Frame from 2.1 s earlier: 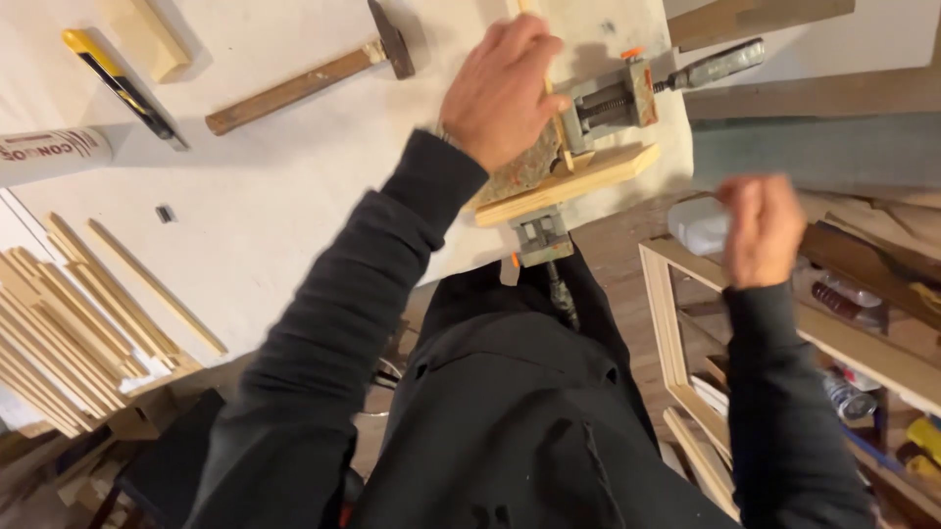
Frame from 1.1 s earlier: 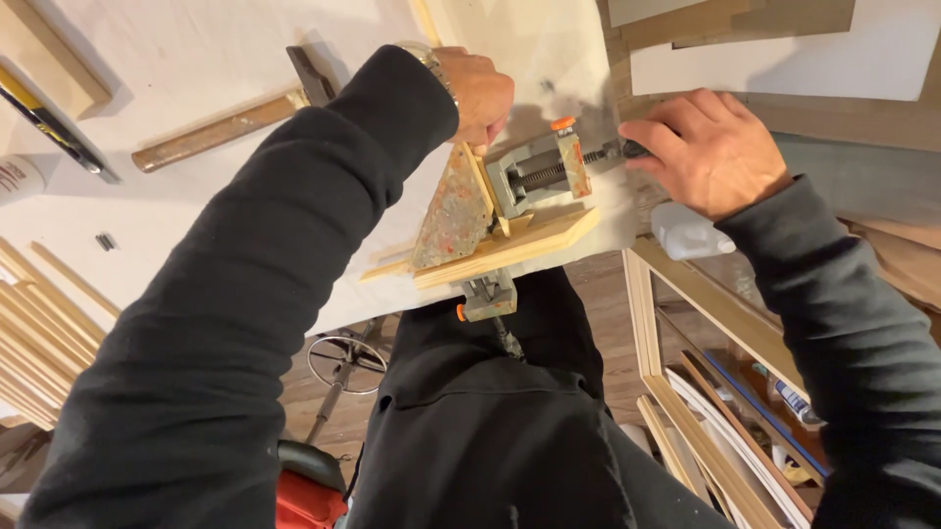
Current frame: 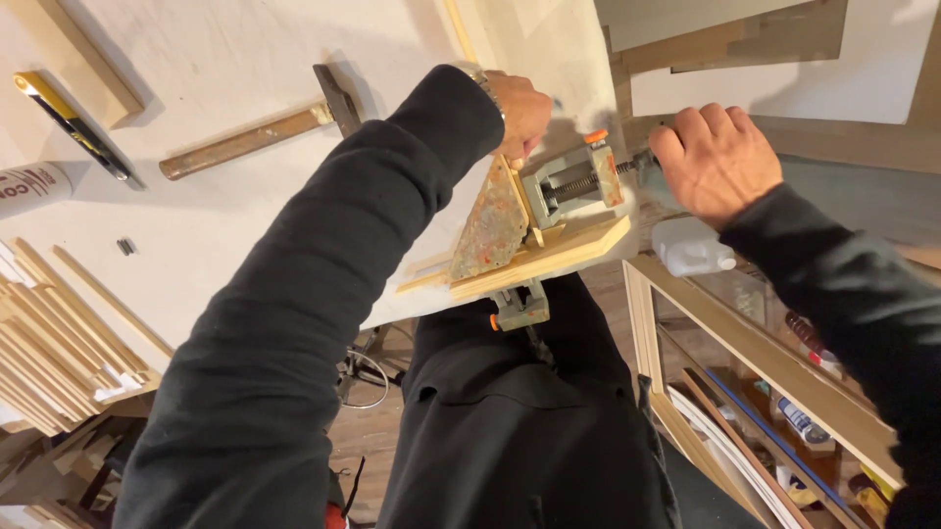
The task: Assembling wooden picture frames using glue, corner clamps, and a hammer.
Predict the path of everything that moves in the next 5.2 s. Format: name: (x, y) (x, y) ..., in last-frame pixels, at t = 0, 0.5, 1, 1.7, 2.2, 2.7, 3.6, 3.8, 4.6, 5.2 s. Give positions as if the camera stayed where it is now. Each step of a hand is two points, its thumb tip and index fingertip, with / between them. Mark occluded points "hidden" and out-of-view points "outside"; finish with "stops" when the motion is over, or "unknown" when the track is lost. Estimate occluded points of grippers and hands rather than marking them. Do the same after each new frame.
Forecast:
grey metal corner clamp: (547, 229) (551, 220) (552, 212) (566, 218) (562, 197) (554, 199) (542, 221) stops
long thin wooden strip: (491, 106) (498, 103) (490, 84) (503, 141) stops
short thin wooden strip: (448, 276) (448, 276) (448, 276) (448, 276) (463, 271) (458, 269) (461, 270) (461, 271) (467, 271) (471, 272)
thick mitered wood molding: (543, 260) (543, 260) (543, 260) (543, 260) (543, 260) (543, 260) (507, 262) (502, 267) (459, 283) (463, 286)
left hand: (510, 160)/(516, 152) (524, 183)/(506, 149) (519, 207)/(502, 151) (418, 254)/(414, 244) (428, 267)/(414, 272) (423, 268)/(410, 271) (414, 261)/(402, 258) (413, 259)/(403, 255) (417, 267)/(418, 255) (420, 263)/(419, 253)
right hand: (669, 154)/(666, 140) (667, 144)/(676, 133) (639, 125)/(662, 127) (583, 337)/(571, 328) (527, 323)/(544, 345) (515, 327)/(556, 320) (489, 282)/(583, 247) (476, 289)/(574, 256) (475, 296)/(508, 268) (478, 303)/(511, 271)

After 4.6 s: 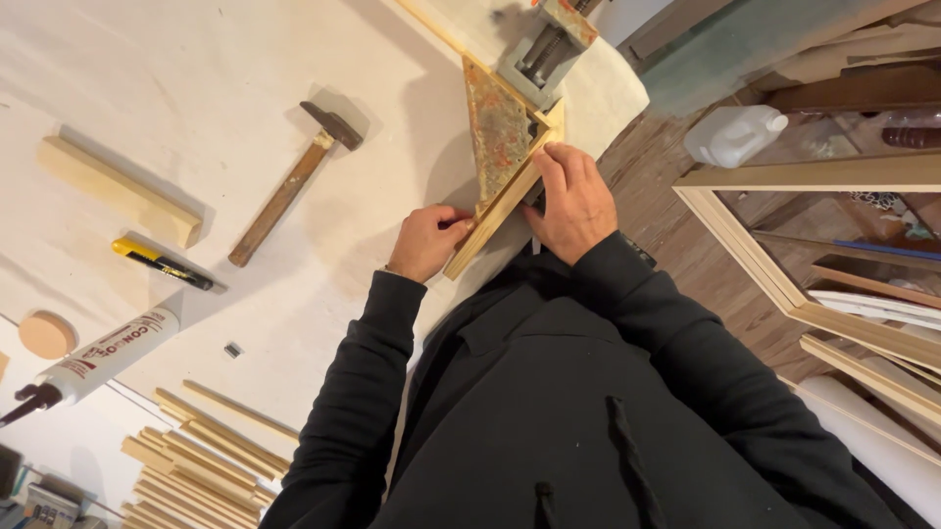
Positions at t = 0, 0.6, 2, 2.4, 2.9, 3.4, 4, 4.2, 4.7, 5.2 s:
grey metal corner clamp: (541, 106) (541, 106) (541, 106) (532, 125) (546, 116) (548, 114) (571, 118) (570, 114) (567, 179) (567, 179)
short thin wooden strip: (506, 182) (513, 183) (523, 177) (532, 170) (534, 167) (541, 162) (544, 169) (546, 165) (462, 286) (462, 286)
small strip of metal nails: (232, 350) (232, 350) (232, 350) (232, 350) (232, 350) (232, 350) (232, 350) (232, 350) (232, 350) (271, 373)
left hand: (468, 223)/(466, 218) (470, 219)/(467, 217) (454, 230)/(455, 228) (459, 231)/(459, 230) (460, 229)/(460, 226) (462, 224)/(464, 221) (462, 228)/(464, 226) (464, 225)/(466, 221) (380, 325)/(378, 318) (285, 359)/(265, 364)
right hand: (527, 210)/(536, 150) (533, 212)/(540, 151) (645, 126)/(645, 104) (610, 234)/(597, 259) (600, 242)/(621, 236) (604, 220)/(612, 256) (583, 242)/(602, 240) (583, 241)/(602, 239) (632, 214)/(642, 206) (593, 248)/(597, 259)

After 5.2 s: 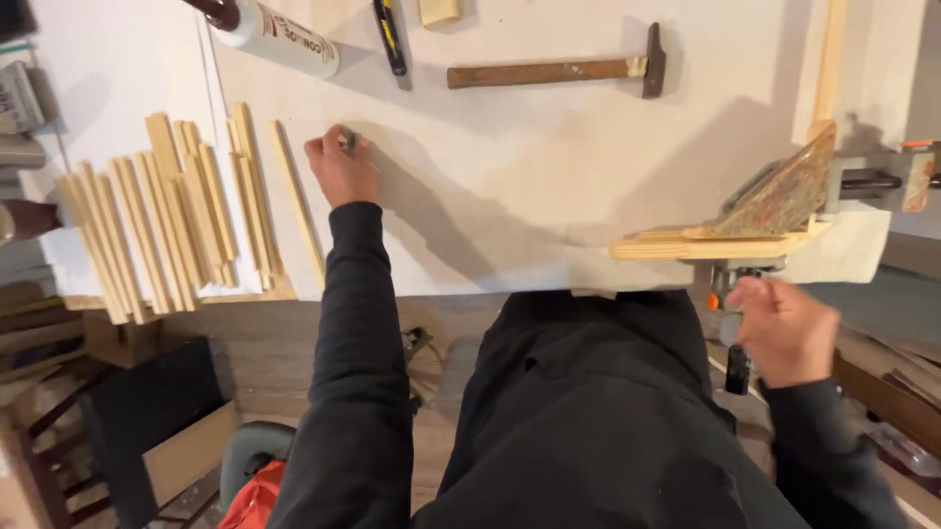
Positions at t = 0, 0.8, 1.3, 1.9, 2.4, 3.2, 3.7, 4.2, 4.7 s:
wooden-handled hammer: (562, 71) (562, 71) (562, 71) (562, 71) (562, 71) (562, 71) (661, 122) (887, 346) outside
small strip of metal nails: (347, 141) (601, 271) (607, 277) (610, 279) (613, 278) (454, 227) stops
left hand: (358, 141)/(337, 128) (592, 275)/(602, 259) (595, 279)/(606, 265) (599, 284)/(603, 273) (600, 282)/(608, 271) (511, 269)/(504, 273) (555, 284)/(544, 283) (799, 380)/(800, 371) (903, 425)/(907, 413)
right hand: (753, 289)/(739, 300) (608, 282)/(606, 276) (614, 281)/(608, 278) (622, 281)/(617, 279) (624, 280)/(617, 277) (562, 105)/(580, 76) (637, 108)/(670, 72) (807, 364)/(793, 360) (902, 411)/(896, 412)

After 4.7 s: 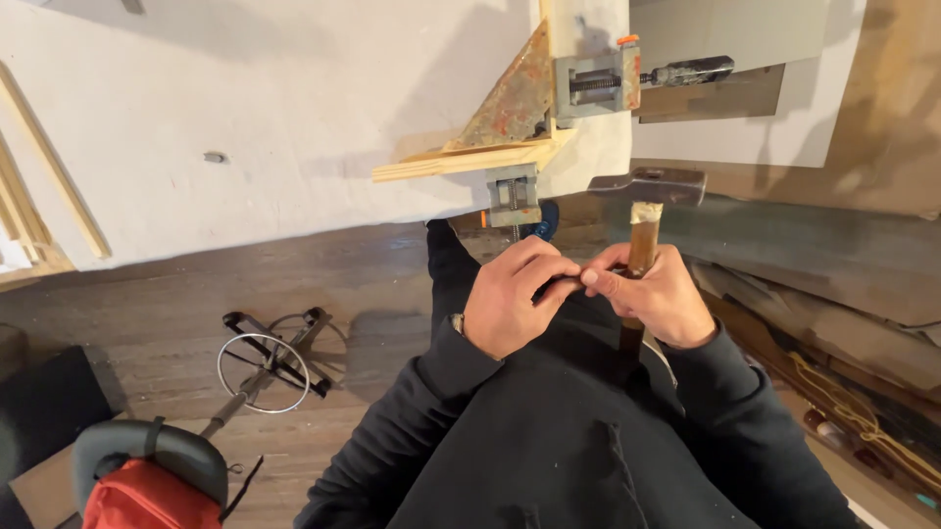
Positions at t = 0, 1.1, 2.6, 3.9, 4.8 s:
wooden-handled hammer: (641, 250) (662, 248) (684, 265) (617, 197) (614, 200)
left hand: (573, 282)/(570, 269) (570, 256)/(565, 253) (535, 155)/(534, 160) (532, 149)/(530, 152) (531, 166)/(504, 95)
right hand: (590, 276)/(591, 279) (616, 276)/(608, 270) (667, 294)/(684, 298) (639, 285)/(653, 275) (632, 281)/(648, 232)

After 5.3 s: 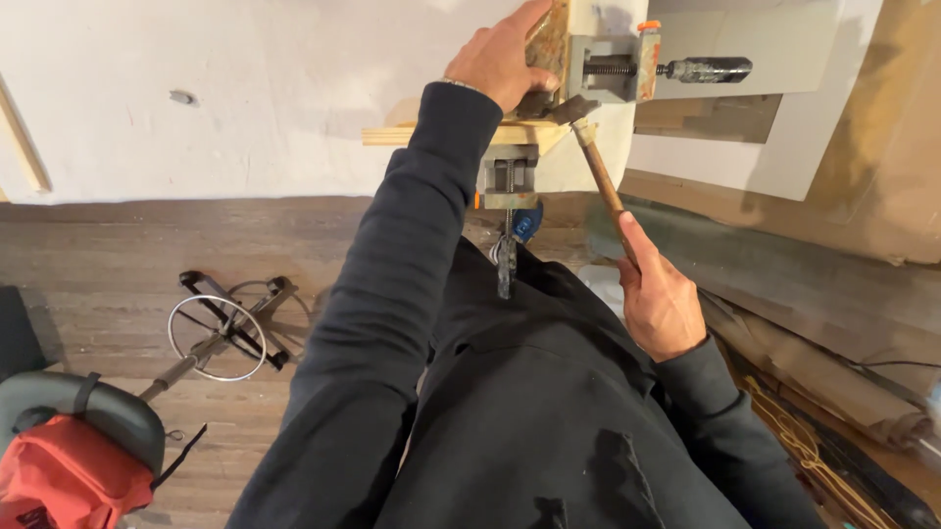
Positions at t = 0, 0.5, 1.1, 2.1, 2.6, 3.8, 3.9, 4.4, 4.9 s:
grey metal corner clamp: (559, 115) (559, 115) (559, 115) (559, 115) (559, 115) (604, 160) (590, 151) (558, 187) (554, 198)
wooden-handled hammer: (601, 176) (601, 176) (592, 177) (617, 172) (600, 164) (334, 4) stops
paint-stained triangular block: (544, 56) (544, 56) (544, 56) (544, 56) (544, 56) (544, 56) (597, 95) (543, 140) (543, 140)
long thin wooden strip: (568, 29) (568, 29) (568, 29) (568, 29) (568, 29) (568, 29) (667, 6) (636, 97) (636, 97)
thick mitered wood molding: (493, 135) (493, 135) (493, 135) (493, 135) (493, 135) (493, 135) (517, 128) (473, 143) (473, 143)
left hand: (549, 83)/outside (546, 81)/outside (549, 85)/outside (549, 88)/(544, 5) (587, 148)/(591, 111) (498, 263)/(482, 265) (512, 279)/(495, 261) (453, 259)/(445, 239) (451, 289)/(432, 258)
right hand: (622, 265)/(627, 216) (623, 259)/(633, 215) (615, 266)/(617, 219) (628, 260)/(641, 219) (557, 262)/(581, 227) (737, 146)/(747, 115) (723, 172)/(739, 143) (635, 246)/(655, 248) (675, 249)/(677, 253)

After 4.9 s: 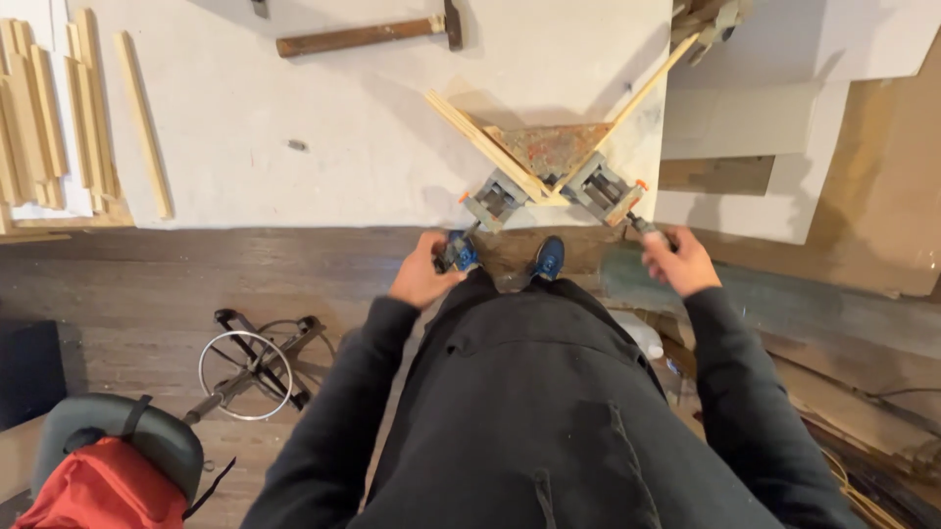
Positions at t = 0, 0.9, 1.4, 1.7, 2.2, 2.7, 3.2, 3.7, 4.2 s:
grey metal corner clamp: (550, 191) (547, 179) (543, 171) (539, 170) (541, 171) (531, 177) (543, 180) (540, 183) (549, 192)
paint-stained triangular block: (548, 150) (548, 150) (548, 150) (548, 150) (548, 150) (548, 150) (548, 150) (538, 140) (536, 121)
left hand: (459, 270)/(443, 242) (438, 259)/(436, 258) (428, 246)/(437, 252) (416, 242)/(440, 258) (440, 249)/(434, 248) (413, 238)/(436, 265) (518, 203)/(478, 163) (515, 207)/(482, 171) (517, 211)/(484, 170)
right hand: (656, 235)/(659, 242) (669, 223)/(657, 212) (676, 214)/(657, 223) (660, 217)/(654, 212) (667, 222)/(658, 218) (647, 226)/(648, 214) (563, 193)/(600, 145) (556, 181)/(581, 113) (553, 154)/(552, 87)

